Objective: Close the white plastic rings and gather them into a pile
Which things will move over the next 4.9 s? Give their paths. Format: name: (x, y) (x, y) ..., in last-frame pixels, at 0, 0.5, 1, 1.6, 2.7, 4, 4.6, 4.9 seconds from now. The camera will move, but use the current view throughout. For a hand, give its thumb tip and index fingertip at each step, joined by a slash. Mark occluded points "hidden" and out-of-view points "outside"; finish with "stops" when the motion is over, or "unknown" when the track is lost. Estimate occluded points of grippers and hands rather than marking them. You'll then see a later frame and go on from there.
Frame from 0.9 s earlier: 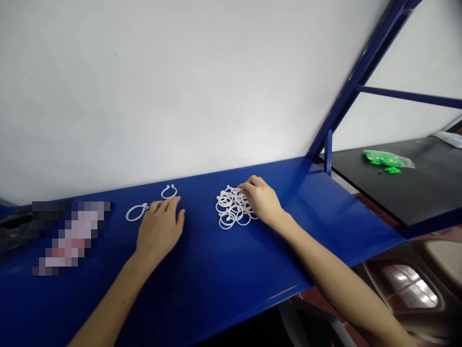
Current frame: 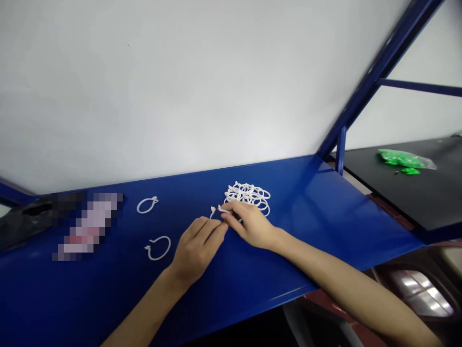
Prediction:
white plastic ring: (219, 215) (222, 220) (226, 221) (235, 216) hidden hidden hidden hidden
white plastic ring: (159, 248) (159, 248) (159, 248) (165, 239) (213, 220) hidden hidden hidden
white plastic ring: (147, 205) (147, 205) (147, 205) (147, 205) (147, 205) (156, 206) (187, 209) (210, 219)
left hand: (224, 230)/(231, 229) (216, 215)/(219, 219) (216, 220)/(219, 222) (171, 228)/(172, 224) (212, 216)/(217, 217) (162, 208)/(162, 200) (190, 205)/(191, 202) (208, 212)/(209, 213)
right hand: (223, 216)/(219, 211) (225, 217)/(225, 221) (227, 218)/(224, 220) (238, 205)/(237, 206) (225, 219)/(218, 212) (259, 204)/(257, 206) (248, 198)/(250, 200) (222, 225)/(222, 211)

